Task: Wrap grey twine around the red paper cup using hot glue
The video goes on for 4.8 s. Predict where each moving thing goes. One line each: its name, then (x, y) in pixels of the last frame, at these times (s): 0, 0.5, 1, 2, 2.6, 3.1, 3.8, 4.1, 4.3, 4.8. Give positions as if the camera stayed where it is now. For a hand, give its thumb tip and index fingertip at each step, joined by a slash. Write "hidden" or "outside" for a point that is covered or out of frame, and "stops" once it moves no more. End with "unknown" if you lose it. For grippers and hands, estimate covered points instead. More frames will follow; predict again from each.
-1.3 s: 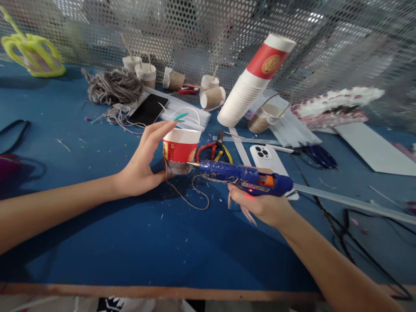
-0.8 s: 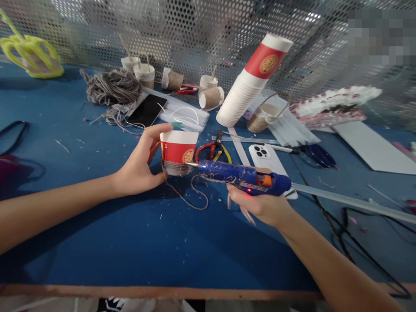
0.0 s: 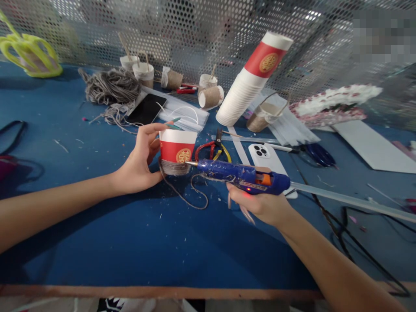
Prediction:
red and white paper cup with twine wrap: (177, 153) (179, 153) (179, 153) (175, 151) (173, 150) (172, 151) (172, 152) (172, 151) (172, 152) (171, 142)
blue hot glue gun: (244, 176) (243, 177) (245, 176) (248, 176) (248, 175) (248, 175) (247, 175) (248, 176) (249, 176) (243, 161)
left hand: (175, 178)/(168, 134) (176, 179)/(171, 137) (173, 176)/(167, 136) (172, 177)/(162, 132) (167, 172)/(162, 132) (169, 174)/(159, 133) (171, 174)/(159, 135) (168, 174)/(159, 133) (168, 174)/(161, 133) (172, 166)/(157, 126)
right hand: (228, 187)/(238, 199) (226, 188)/(238, 197) (230, 188)/(241, 198) (232, 188)/(242, 199) (231, 187)/(242, 202) (232, 187)/(247, 202) (232, 188)/(248, 199) (232, 190)/(246, 198) (232, 189)/(245, 200) (222, 169)/(244, 168)

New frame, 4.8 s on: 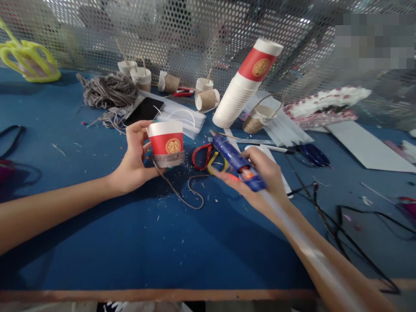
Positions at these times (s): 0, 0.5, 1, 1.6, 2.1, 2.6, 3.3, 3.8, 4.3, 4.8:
red and white paper cup with twine wrap: (167, 145) (174, 155) (172, 156) (180, 161) (181, 161) (181, 161) (184, 164) (185, 165) stops
blue hot glue gun: (238, 162) (224, 167) (219, 159) stops
grey twine strand: (188, 205) (188, 205) (188, 205) (190, 181) (193, 176) (195, 175) (199, 177) (198, 178) (199, 179) (199, 181)
left hand: (169, 169)/(154, 129) (170, 174)/(162, 135) (174, 173)/(165, 134) (171, 173)/(178, 138) (169, 173)/(175, 133) (172, 175)/(172, 134) (173, 179)/(167, 149) (169, 179)/(168, 163) (172, 180)/(165, 164) (171, 186)/(166, 164)
right hand: (218, 171)/(239, 169) (241, 176)/(240, 151) (168, 212)/(171, 194) (201, 185)/(209, 205) (204, 174)/(212, 194) (204, 171)/(211, 188) (205, 175)/(213, 190) (204, 175)/(212, 191) (203, 178)/(211, 194) (204, 178)/(212, 195)

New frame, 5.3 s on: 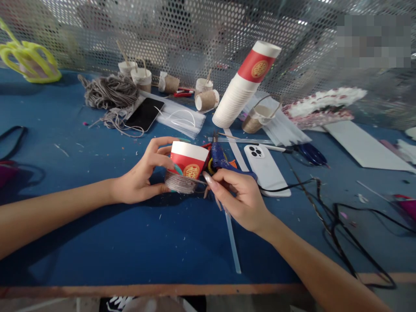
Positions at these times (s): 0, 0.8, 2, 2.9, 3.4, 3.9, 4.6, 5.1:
red and white paper cup with twine wrap: (187, 167) (185, 166) (187, 168) (178, 162) (178, 163) (179, 165) stops
grey twine strand: (200, 182) (200, 181) (201, 184) (200, 188) (200, 189) (193, 188) (191, 188) (196, 185)
left hand: (171, 187)/(172, 170) (170, 187)/(176, 174) (170, 193)/(170, 150) (170, 181)/(173, 140) (173, 181)/(175, 140) (174, 178)/(186, 144) (174, 180)/(188, 145) (174, 178)/(190, 148)
right hand: (207, 180)/(212, 196) (207, 180)/(212, 194) (204, 182)/(206, 192) (211, 196)/(215, 184) (212, 192)/(211, 172) (200, 199)/(186, 176) (198, 198)/(184, 179) (205, 191)/(205, 175)

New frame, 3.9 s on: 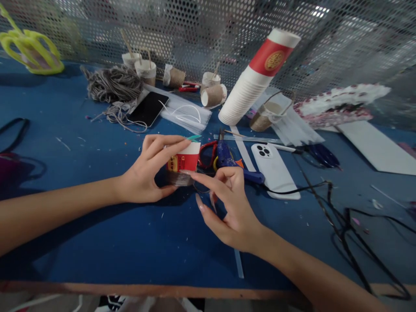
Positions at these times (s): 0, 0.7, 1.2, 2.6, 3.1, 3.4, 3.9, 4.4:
red and white paper cup with twine wrap: (184, 163) (186, 166) (185, 166) (184, 156) (186, 160) (185, 174) (197, 178) (191, 164)
grey twine strand: (198, 188) (195, 188) (201, 185) (210, 180) (214, 183) (215, 186) (210, 194) (207, 186)
left hand: (178, 177)/(192, 141) (178, 178)/(194, 142) (177, 176)/(196, 145) (178, 177)/(176, 130) (177, 184)/(180, 128) (177, 185)/(180, 147) (175, 195)/(191, 148) (178, 179)/(186, 135)
right hand: (205, 199)/(191, 175) (202, 199)/(189, 178) (210, 192)/(212, 175) (211, 200)/(230, 191) (213, 206)/(218, 209) (206, 220)/(233, 163) (203, 198)/(222, 150) (207, 190)/(223, 146)

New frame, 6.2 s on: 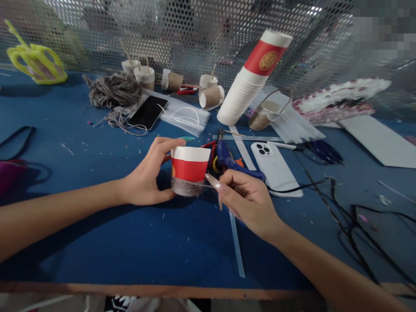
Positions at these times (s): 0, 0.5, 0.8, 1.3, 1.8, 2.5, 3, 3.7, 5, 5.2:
right hand: (213, 180)/(223, 197) (218, 180)/(224, 171) (229, 199)/(248, 179) (215, 214)/(223, 185) (216, 216)/(220, 186) (212, 216)/(211, 186) (221, 211)/(230, 180) (220, 212)/(230, 177) (215, 219)/(222, 185) (218, 218)/(229, 187)

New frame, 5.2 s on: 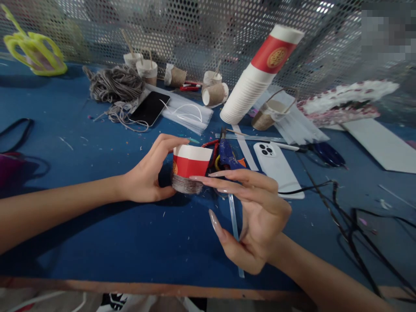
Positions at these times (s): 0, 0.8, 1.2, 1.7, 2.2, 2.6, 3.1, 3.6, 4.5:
red and white paper cup with twine wrap: (190, 169) (196, 176) (184, 155) (180, 154) (178, 157) (165, 137) (177, 151) (179, 150) (180, 155)
blue hot glue gun: (229, 161) (229, 161) (229, 161) (229, 161) (229, 161) (233, 164) (249, 152) (254, 168) hidden
grey twine strand: (210, 191) (214, 196) (210, 191) (198, 194) (198, 195) (190, 183) (196, 185) (192, 184) (187, 184)
left hand: (173, 185)/(190, 144) (183, 193)/(196, 146) (183, 178)/(171, 131) (183, 172)/(166, 133) (184, 176)/(169, 136) (181, 163)/(150, 119) (182, 170)/(167, 130) (178, 167)/(177, 119) (173, 165)/(185, 125)
right hand: (220, 219)/(236, 188) (204, 200)/(224, 155) (216, 215)/(229, 185) (217, 222)/(201, 211) (234, 170)/(240, 142) (242, 181)/(236, 157) (240, 162)/(245, 171) (229, 184)/(232, 185) unknown

